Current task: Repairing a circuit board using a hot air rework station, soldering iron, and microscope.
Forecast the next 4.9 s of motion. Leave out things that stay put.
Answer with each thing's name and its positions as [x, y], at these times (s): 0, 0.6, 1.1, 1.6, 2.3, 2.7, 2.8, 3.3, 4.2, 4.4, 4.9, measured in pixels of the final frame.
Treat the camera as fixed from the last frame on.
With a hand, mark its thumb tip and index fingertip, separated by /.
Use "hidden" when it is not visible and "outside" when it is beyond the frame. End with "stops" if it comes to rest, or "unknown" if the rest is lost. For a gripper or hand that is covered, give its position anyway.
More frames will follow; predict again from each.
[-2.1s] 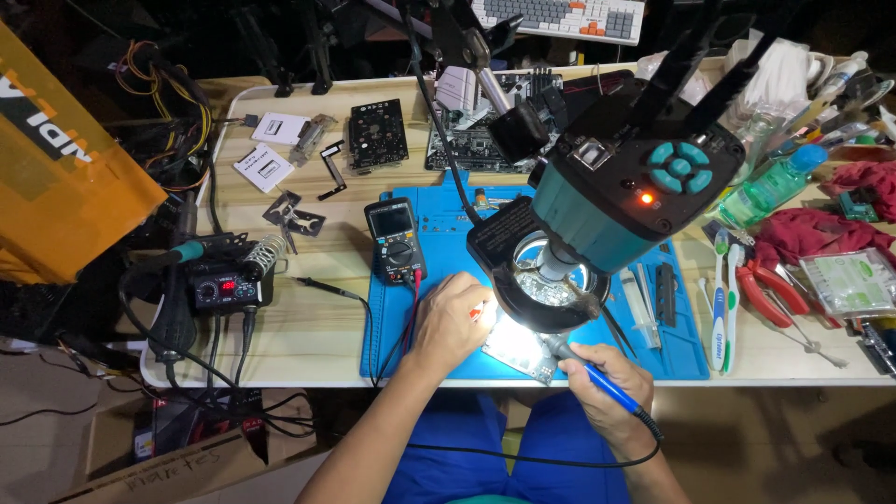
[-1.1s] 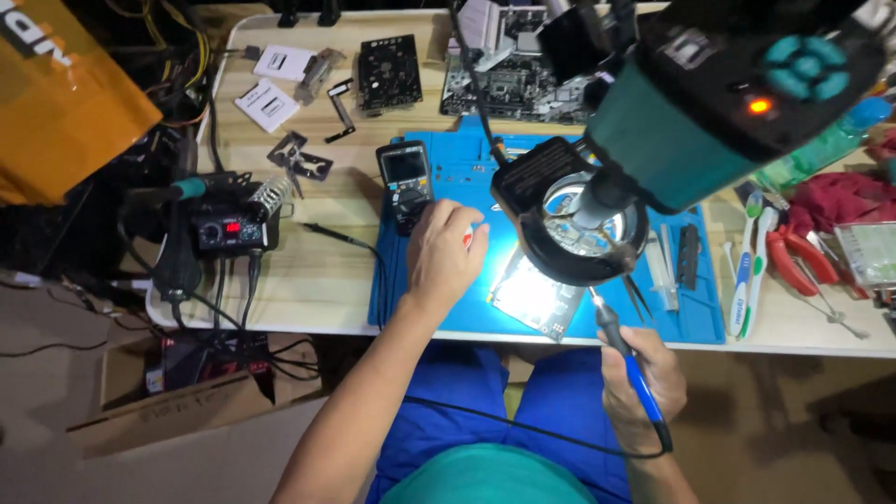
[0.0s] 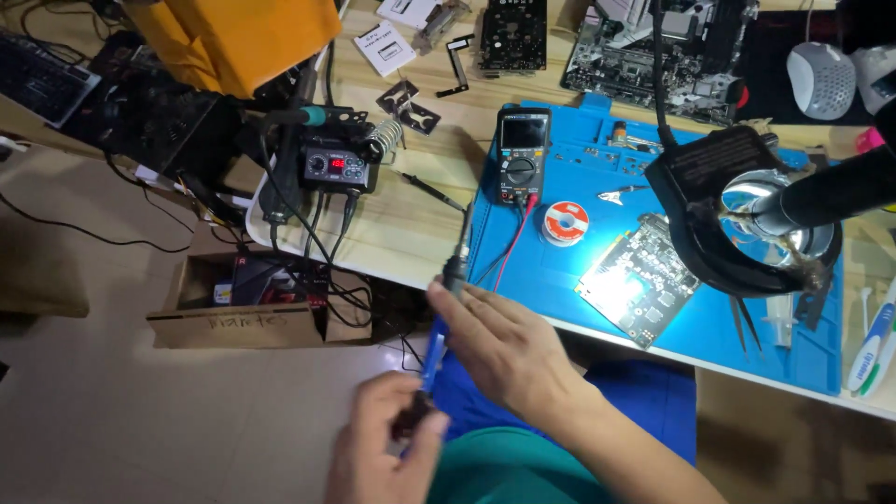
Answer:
blue-handled soldering iron: [438, 339] [315, 254] [316, 221] [313, 215] [330, 202] [340, 195] stops
small blue-labelled spool: hidden hidden hidden hidden [767, 227] [767, 227] [767, 227] hidden hidden [624, 338] [502, 269]
left hand: [440, 422]/[416, 379] [302, 295]/[279, 287] [292, 250]/[280, 244] [291, 231]/[290, 233] unknown
right hand: [450, 328]/[436, 292] [450, 395]/[434, 340] [538, 425]/[530, 379] [561, 426]/[555, 385] [798, 397]/[794, 370] [786, 364]/[792, 347] [785, 359]/[787, 340] [739, 248]/[752, 226] [818, 258]/[808, 263] [663, 354]/[646, 333] [616, 372]/[607, 360]

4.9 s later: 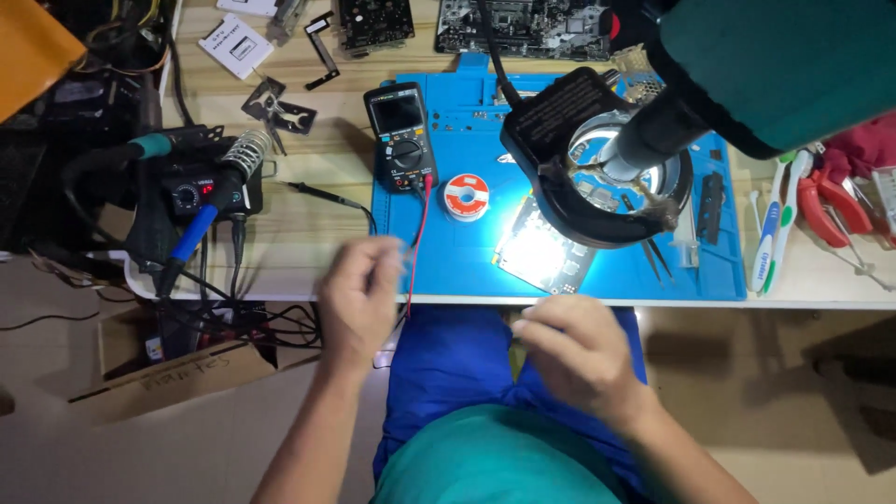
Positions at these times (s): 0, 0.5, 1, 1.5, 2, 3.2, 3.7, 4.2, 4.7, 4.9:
small blue-labelled spool: [402, 260] [373, 242] [360, 244] stops
translucent flux syringe: [686, 232] [686, 232] [686, 232] [633, 285] [588, 302] [581, 279] stops
left hand: [393, 254]/[399, 244] [395, 236]/[386, 207] [457, 256]/[455, 232] [597, 341]/[610, 284] [562, 319]/[577, 266] [550, 304]/[568, 259] stops
right hand: [530, 338]/[520, 328] [695, 260]/[707, 235] [682, 257]/[679, 232] [657, 337]/[657, 301] [609, 323]/[590, 285] [606, 306]/[589, 276] [604, 307]/[588, 277] stops

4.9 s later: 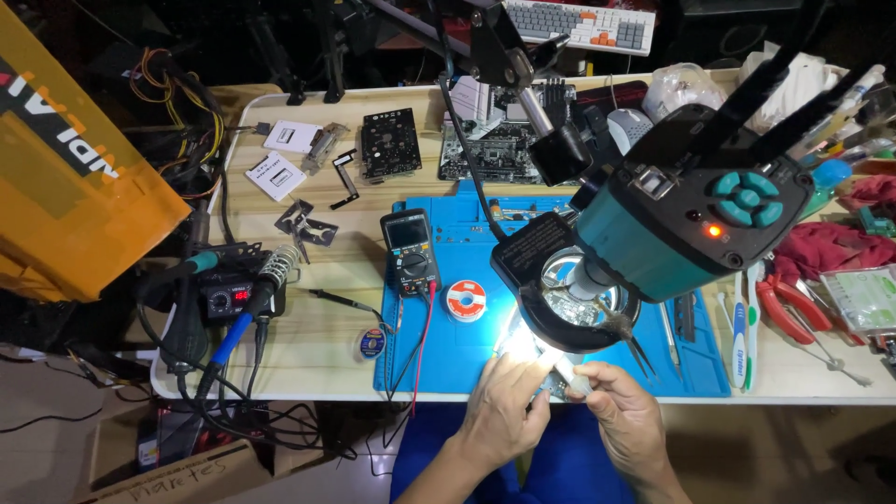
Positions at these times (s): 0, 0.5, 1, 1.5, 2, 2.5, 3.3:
translucent flux syringe: [567, 371] [567, 371] [568, 371] [568, 370] [569, 370] [569, 370] [624, 375]
right hand: [592, 398]/[578, 368] [591, 397]/[577, 368] [592, 397]/[578, 368] [594, 398]/[581, 369] [594, 396]/[581, 367] [593, 395]/[580, 367] [648, 408]/[630, 377]

